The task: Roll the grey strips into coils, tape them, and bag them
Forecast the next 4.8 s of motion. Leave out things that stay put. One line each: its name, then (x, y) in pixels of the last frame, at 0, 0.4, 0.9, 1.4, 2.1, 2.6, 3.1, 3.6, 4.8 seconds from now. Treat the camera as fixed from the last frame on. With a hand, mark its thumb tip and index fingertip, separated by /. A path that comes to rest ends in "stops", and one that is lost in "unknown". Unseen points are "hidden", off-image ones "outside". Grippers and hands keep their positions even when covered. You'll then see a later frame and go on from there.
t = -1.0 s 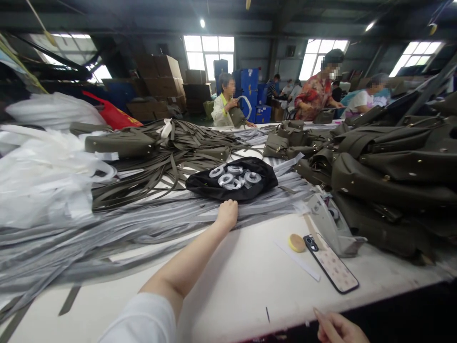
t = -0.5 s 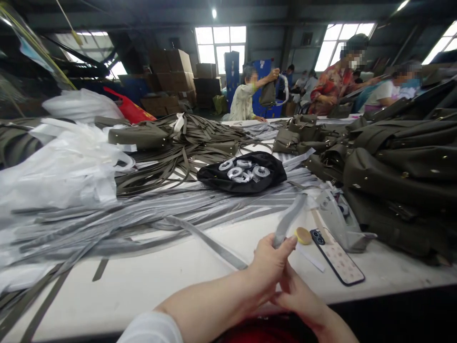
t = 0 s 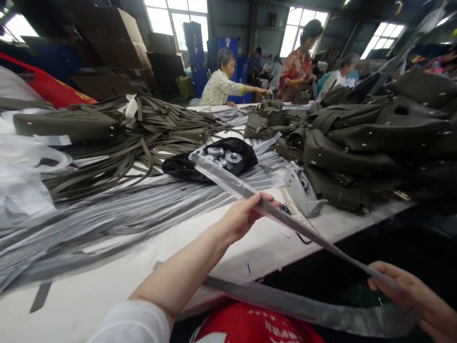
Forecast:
grey strip in translucent sleeve: (307, 232) (298, 264) (286, 255) (284, 266) (291, 278) (286, 241) (304, 267) (277, 215) (291, 243)
left hand: (262, 191)/(271, 199) (312, 263)/(317, 283) (261, 208)/(273, 221) (272, 220)/(283, 240) (292, 277)/(274, 286) (293, 215)/(307, 208) (308, 247)/(301, 281) (291, 230)/(287, 222) (283, 225)/(278, 263)
right hand: (391, 273)/(366, 275) (319, 266)/(308, 246) (297, 271)/(298, 285) (294, 264)/(296, 285) (297, 275)/(301, 286) (289, 288)/(277, 301) (310, 278)/(307, 245) (301, 296)/(292, 307) (310, 263)/(308, 240)

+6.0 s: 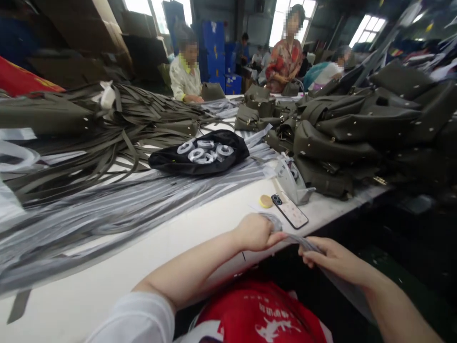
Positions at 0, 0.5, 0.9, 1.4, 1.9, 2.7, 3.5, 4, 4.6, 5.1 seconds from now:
grey strip in translucent sleeve: (276, 228) (270, 231) (262, 192) (278, 240) (275, 235) (279, 252) (260, 295) (252, 261) (245, 238) (260, 270)
white paper band: (258, 210) (258, 210) (258, 210) (258, 210) (258, 210) (258, 210) (258, 209) (255, 209) (235, 227) (253, 236)
left hand: (288, 237)/(270, 243) (270, 208)/(264, 233) (255, 177)/(272, 190) (287, 244)/(267, 252) (264, 210)/(276, 233) (271, 231)/(276, 233) (265, 271)/(267, 281) (250, 235)/(256, 244) (243, 218)/(247, 224) (266, 247)/(269, 259)
right hand: (304, 254)/(301, 259) (304, 249)/(297, 251) (280, 255)/(272, 258) (294, 249)/(292, 253) (281, 239)/(271, 232) (282, 252)/(277, 248) (271, 220)/(270, 215) (270, 214)/(269, 216) (260, 247)/(263, 254) (274, 261)/(277, 268)

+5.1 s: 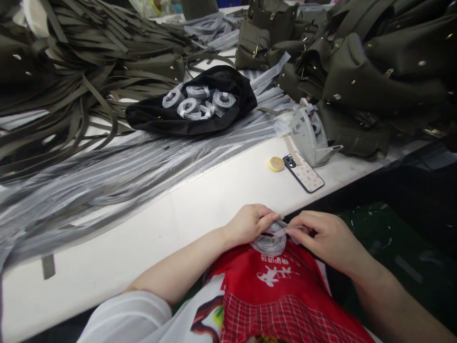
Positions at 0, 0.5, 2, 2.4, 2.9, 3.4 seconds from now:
grey strip in translucent sleeve: (270, 237) (287, 263) (282, 259) (287, 228) (288, 223) (286, 200)
white paper band: (281, 232) (301, 242) (290, 250) (296, 225) (290, 224) (300, 200)
left hand: (278, 216)/(279, 225) (299, 251)/(288, 260) (299, 263)/(289, 252) (298, 224)/(293, 219) (287, 225)/(283, 215) (299, 200)/(289, 194)
right hand: (287, 230)/(289, 235) (285, 236)/(288, 247) (295, 248)/(289, 249) (320, 212)/(308, 202) (334, 139)/(329, 146) (331, 166)/(333, 172)

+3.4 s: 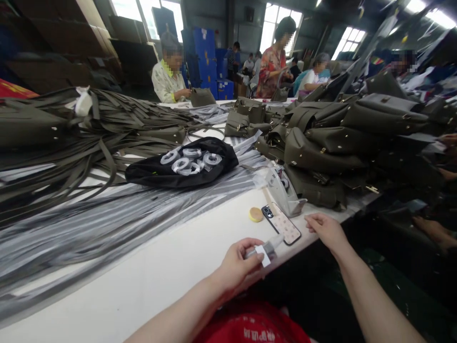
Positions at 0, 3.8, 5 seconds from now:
grey strip in translucent sleeve: hidden (278, 239) (272, 308)
left hand: (269, 255)/(264, 247) (227, 195)/(233, 199) (279, 285)/(273, 292)
right hand: (301, 216)/(305, 222) (337, 278)/(345, 285) (283, 314)/(292, 337)

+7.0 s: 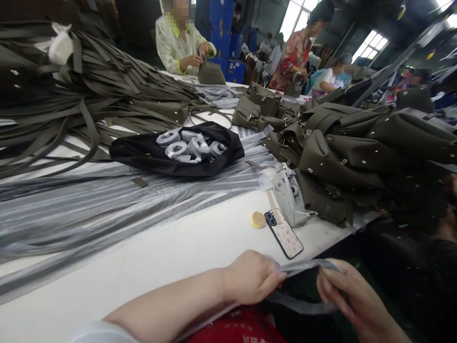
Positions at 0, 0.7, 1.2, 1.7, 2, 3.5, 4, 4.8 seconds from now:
grey strip in translucent sleeve: (296, 270) (277, 262) (283, 314) (266, 251) (298, 260) hidden hidden (288, 280)
left hand: (289, 286)/(279, 300) (285, 257)/(299, 259) (290, 323)/(271, 333) (272, 234)/(272, 267) (299, 229)/(310, 269) outside unknown
right hand: (324, 269)/(331, 298) (269, 316)/(255, 324) (299, 315)/(295, 310) (291, 284)/(285, 276) (302, 284)/(290, 278) (269, 223)/(275, 212) (268, 219)/(273, 211) (293, 301)/(292, 269)

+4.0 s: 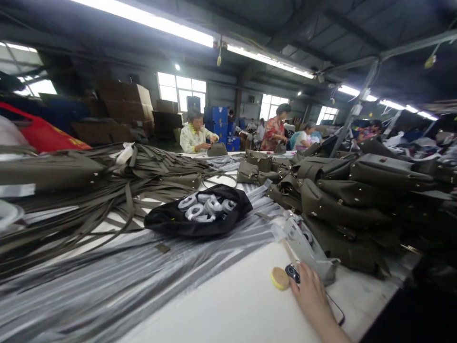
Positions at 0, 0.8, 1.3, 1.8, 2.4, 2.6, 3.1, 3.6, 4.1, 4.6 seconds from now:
grey strip in translucent sleeve: hidden outside (298, 282) outside (298, 279) (298, 279) outside outside outside outside
right hand: (294, 277)/(296, 266) outside outside outside outside outside outside outside outside outside

